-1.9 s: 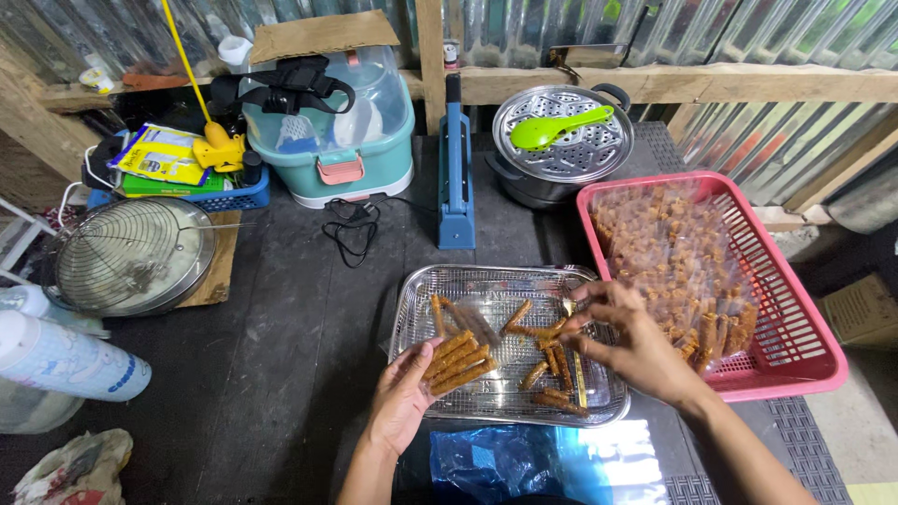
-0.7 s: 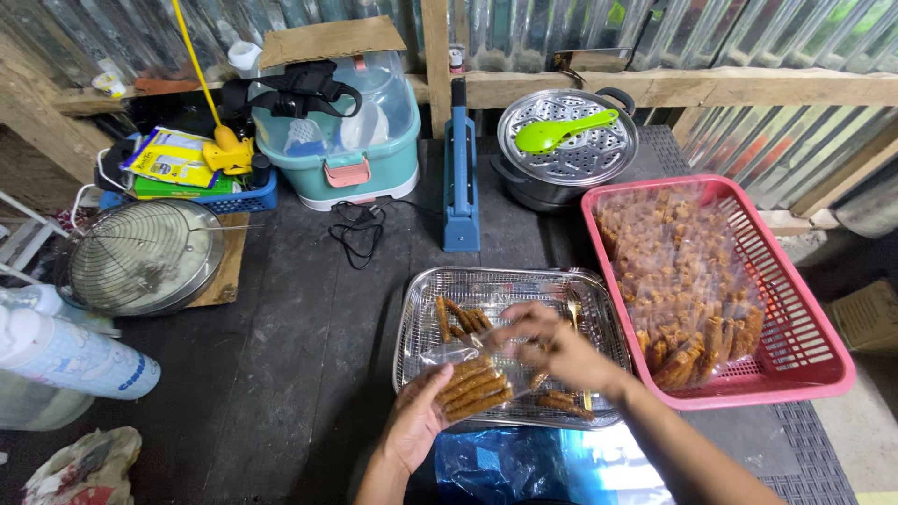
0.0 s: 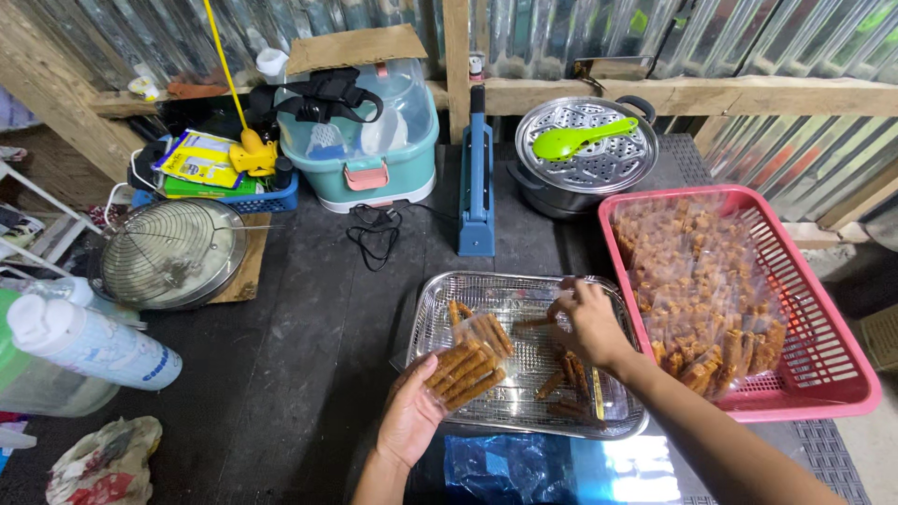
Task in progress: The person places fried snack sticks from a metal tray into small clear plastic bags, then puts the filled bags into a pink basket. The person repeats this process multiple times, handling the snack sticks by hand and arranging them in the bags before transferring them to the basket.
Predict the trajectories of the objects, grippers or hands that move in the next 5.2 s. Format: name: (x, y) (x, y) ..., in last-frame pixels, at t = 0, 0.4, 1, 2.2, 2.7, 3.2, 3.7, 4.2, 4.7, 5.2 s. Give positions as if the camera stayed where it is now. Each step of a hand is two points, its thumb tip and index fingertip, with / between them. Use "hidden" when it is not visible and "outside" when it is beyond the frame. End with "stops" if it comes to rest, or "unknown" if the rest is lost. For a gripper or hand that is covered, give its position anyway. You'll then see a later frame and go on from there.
small clear plastic bag: (467, 368) (481, 367) (520, 394) (631, 360) (670, 381) (665, 385) (782, 372) (782, 366) (761, 380) (761, 380)
fried snack stick: (532, 323) (552, 327) (505, 356) hidden hidden hidden hidden hidden hidden hidden
left hand: (429, 362)/(443, 352) (439, 356)/(453, 347) (477, 370)/(490, 363) (551, 363)/(553, 346) (566, 376)/(566, 356) (556, 384)/(558, 367) (609, 372)/(608, 353) (671, 377)/(665, 358) (642, 357)/(645, 345) (568, 343)/(570, 339)
right hand: (553, 330)/(551, 310) (590, 338)/(592, 324) (528, 364)/(525, 348) (678, 299)/(670, 272) (631, 266)/(636, 228) (725, 231)/(697, 208) (826, 337)/(809, 322) (813, 357)/(796, 339) (810, 358)/(793, 341) (767, 355)/(765, 336)

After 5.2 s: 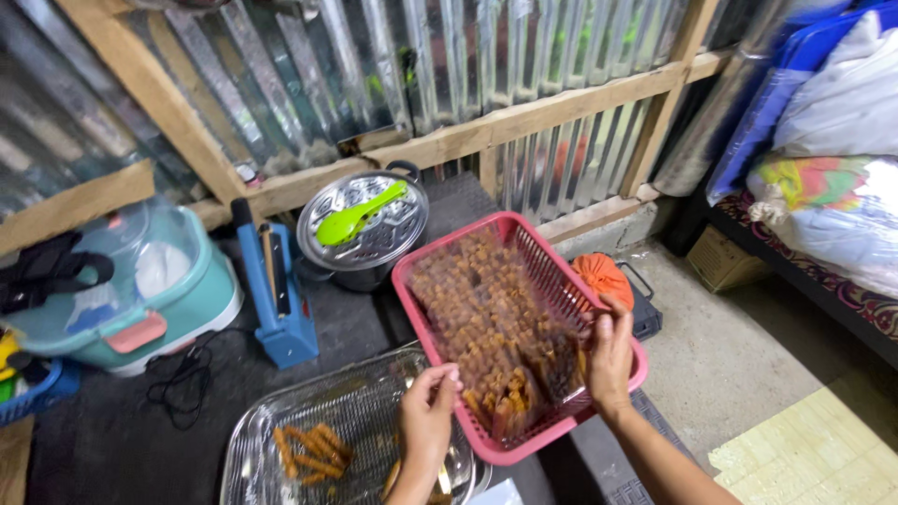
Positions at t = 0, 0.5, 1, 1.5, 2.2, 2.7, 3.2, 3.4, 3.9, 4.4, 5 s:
small clear plastic bag: hidden hidden (540, 503) (447, 437) (476, 456) (444, 444) (366, 429) (366, 428) (363, 432) (375, 424) (385, 440)
fried snack stick: hidden hidden hidden hidden hidden hidden hidden hidden hidden (408, 335) (384, 429)
left hand: (454, 375)/(456, 369) outside/(538, 488) outside (432, 421)/(431, 418) (473, 474)/(479, 464) (414, 455)/(422, 447) (371, 457)/(368, 446) (373, 455)/(364, 448) (364, 459)/(366, 442) (374, 462)/(359, 438) (387, 459)/(372, 432)
right hand: (604, 317)/(603, 299) (561, 351)/(569, 324) (574, 341)/(579, 319) (533, 385)/(520, 361) (468, 390)/(464, 355) (492, 362)/(488, 339) (468, 370)/(458, 364) (454, 376)/(450, 364) (446, 379)/(441, 367) (423, 318)/(423, 314) (392, 407)/(398, 391)

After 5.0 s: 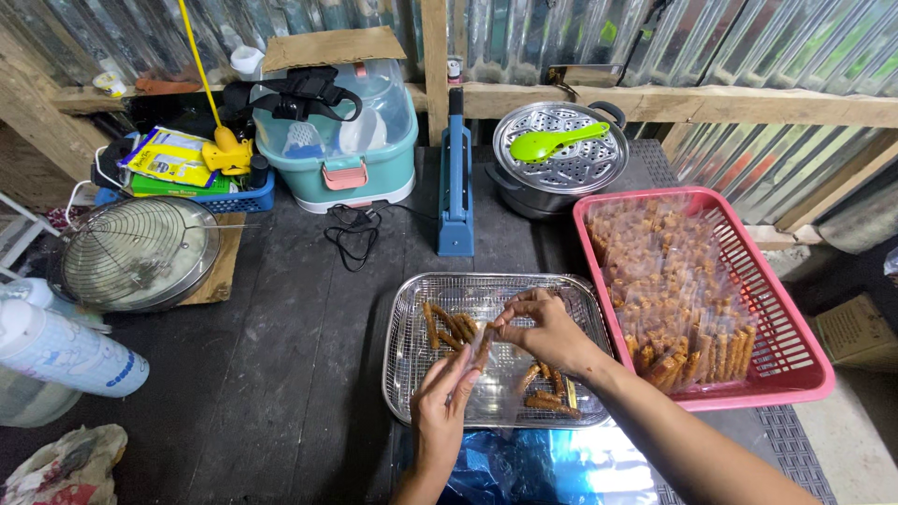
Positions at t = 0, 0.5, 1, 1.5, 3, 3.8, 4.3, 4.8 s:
small clear plastic bag: (478, 358) (452, 339) (445, 338) (455, 339) (487, 379) (468, 377) (465, 373) (378, 361)
fried snack stick: (484, 348) (508, 300) (533, 331) (533, 331) hidden hidden hidden hidden
fried snack stick: (556, 377) (556, 377) (557, 336) (558, 297) hidden (476, 400) (481, 396) (397, 372)
left hand: (476, 375)/(468, 346) (436, 367)/(431, 347) (431, 362)/(425, 344) (448, 366)/(441, 346) (495, 384)/(479, 358) (447, 358)/(459, 348) (462, 381)/(471, 379) (377, 368)/(387, 357)
right hand: (495, 333)/(501, 322) (527, 285)/(534, 286) (547, 355)/(563, 347) (562, 294)/(572, 290) (502, 355)/(499, 354) (508, 392)/(488, 384) (508, 403)/(492, 390) (506, 341)/(506, 332)

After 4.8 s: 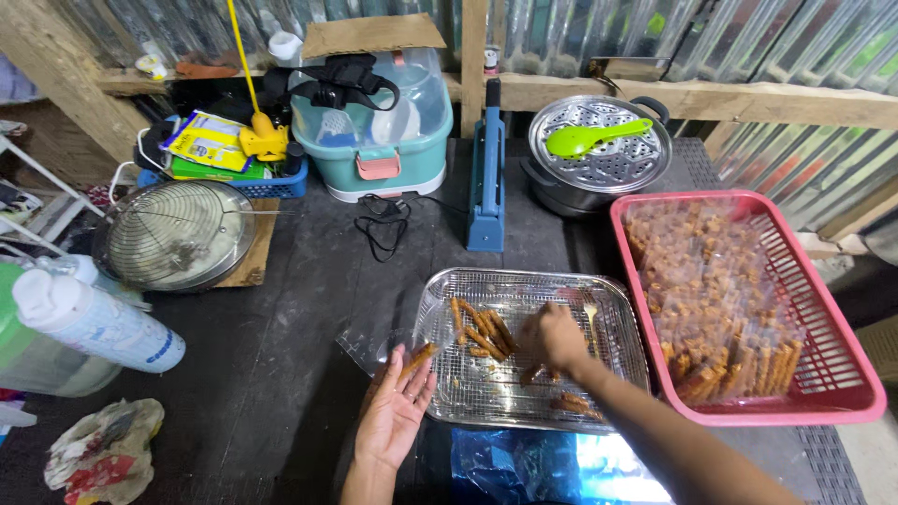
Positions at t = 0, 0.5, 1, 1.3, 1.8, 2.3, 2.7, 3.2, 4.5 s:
small clear plastic bag: (396, 353) (414, 344) (431, 341) (453, 345) (417, 344) (407, 344) (408, 343) (436, 346) (390, 345)
fried snack stick: (415, 365) (433, 359) (446, 358) (464, 363) (429, 364) (420, 364) (421, 364) (446, 367) (403, 368)
fried snack stick: hidden (506, 323) (528, 305) (487, 331) (430, 349) (420, 349) (421, 349) (450, 353) (400, 357)
fried snack stick: hidden hidden hidden hidden (491, 332) (486, 334) (501, 326) (523, 337) (400, 342)
left hand: (395, 360)/(404, 349) (410, 354)/(423, 343) (423, 353)/(437, 342) (440, 356)/(451, 349) (408, 356)/(421, 345) (399, 356)/(413, 344) (400, 356)/(414, 344) (425, 355)/(436, 345) (367, 348)/(397, 340)
right hand: (523, 340)/(523, 331) (521, 339)/(528, 330) (570, 317)/(568, 306) (531, 339)/(524, 324) (506, 316)/(503, 312) (490, 363)/(508, 359) (525, 343)/(529, 335) (567, 352)/(561, 344) (503, 343)/(504, 342)

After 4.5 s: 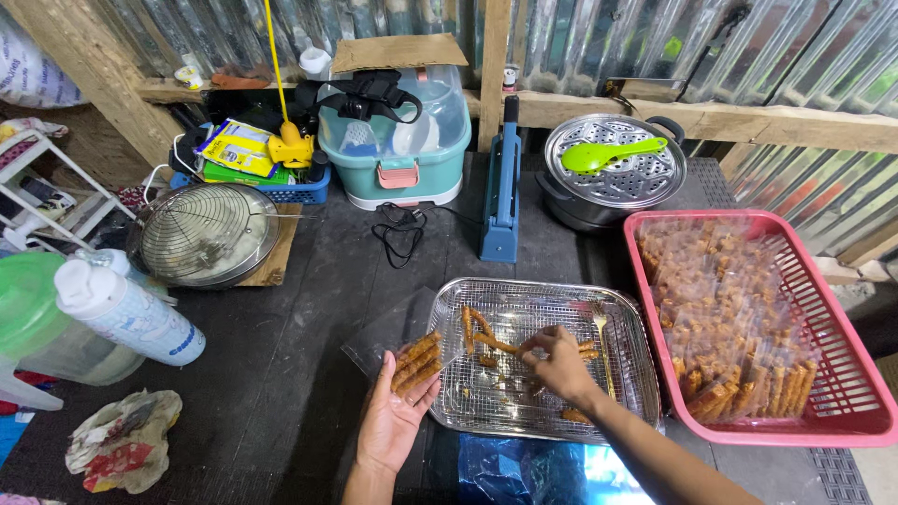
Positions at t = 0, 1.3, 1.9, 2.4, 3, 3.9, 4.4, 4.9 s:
small clear plastic bag: (407, 353) (479, 394) (394, 372) (414, 344) (486, 351) (539, 395) (437, 361) (432, 366)
fried snack stick: (420, 377) (481, 411) hidden hidden hidden hidden hidden hidden
fried snack stick: (417, 366) (483, 398) hidden hidden hidden hidden hidden hidden
fried snack stick: (417, 351) (483, 387) hidden hidden hidden hidden hidden hidden
fried snack stick: (497, 344) (478, 376) (407, 335) (412, 338) (476, 337) hidden hidden hidden
fried snack stick: (467, 330) (467, 330) (467, 330) (470, 328) (579, 320) (536, 380) (425, 357) (417, 359)
left hand: (385, 355)/(414, 349) (457, 376)/(481, 379) (361, 381)/(395, 364) (398, 360)/(427, 348) (463, 356)/(497, 352) (510, 374)/(540, 369) (401, 357)/(443, 347) (398, 362)/(442, 355)
right hand: (519, 358)/(519, 357) (519, 383)/(503, 364) (485, 343)/(490, 331) (470, 348)/(482, 335) (605, 337)/(616, 316) (551, 374)/(531, 359) (540, 314)/(538, 308) (491, 345)/(504, 338)

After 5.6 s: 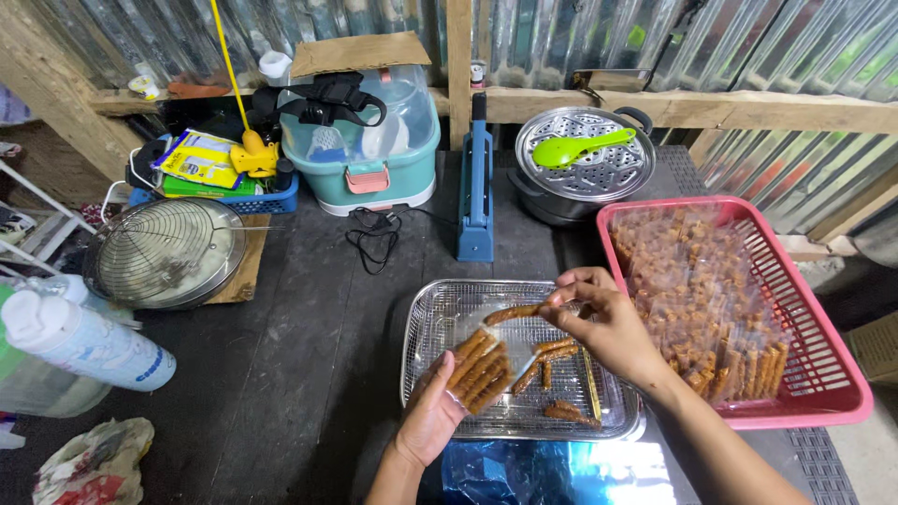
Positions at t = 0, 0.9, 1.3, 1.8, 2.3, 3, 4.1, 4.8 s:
small clear plastic bag: (481, 366) (462, 365) (439, 349) (566, 341) (617, 351) (716, 366) (724, 385) (724, 385)
left hand: (444, 350)/(482, 343) (426, 354)/(465, 348) (396, 347)/(431, 331) (508, 345)/(538, 327) (587, 374)/(582, 349) (683, 374)/(675, 357) (403, 372)/(393, 357) (412, 390)/(400, 372)
right hand: (549, 314)/(549, 306) (563, 311)/(552, 302) (610, 359)/(600, 350) (621, 309)/(600, 286) (701, 298)/(689, 270) (784, 326)/(784, 311) (536, 408)/(544, 389) (549, 352)/(550, 334)

